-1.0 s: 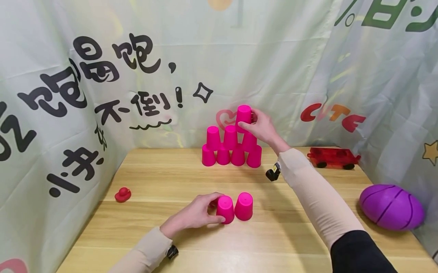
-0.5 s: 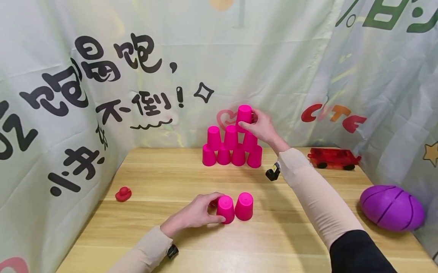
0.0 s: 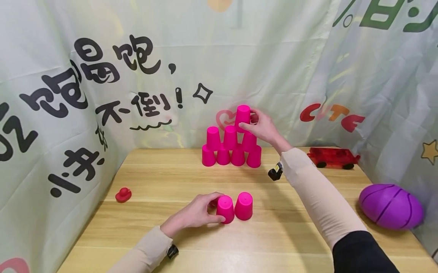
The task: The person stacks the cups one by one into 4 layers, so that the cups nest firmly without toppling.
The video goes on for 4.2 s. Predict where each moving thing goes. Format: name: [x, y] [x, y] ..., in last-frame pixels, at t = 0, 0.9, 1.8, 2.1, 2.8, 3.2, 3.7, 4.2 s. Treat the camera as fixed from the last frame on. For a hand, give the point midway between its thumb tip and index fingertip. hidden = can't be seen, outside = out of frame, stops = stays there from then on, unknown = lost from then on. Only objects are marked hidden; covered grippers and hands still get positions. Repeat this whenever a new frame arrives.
pink plastic cup: [225, 209] [213, 164] [220, 122] [222, 118] stops
left hand: [231, 211] [218, 165] [225, 124] stops
right hand: [247, 117] [248, 167] [245, 210] stops

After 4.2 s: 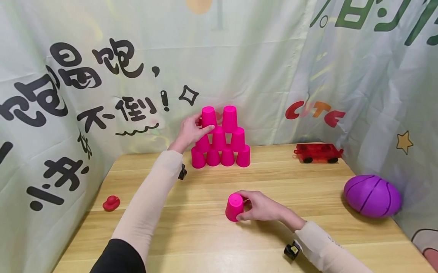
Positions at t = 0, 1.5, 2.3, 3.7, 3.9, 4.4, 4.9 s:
pink plastic cup: hidden [232, 187] [230, 123] [217, 95] stops
left hand: [214, 122] [203, 130] stops

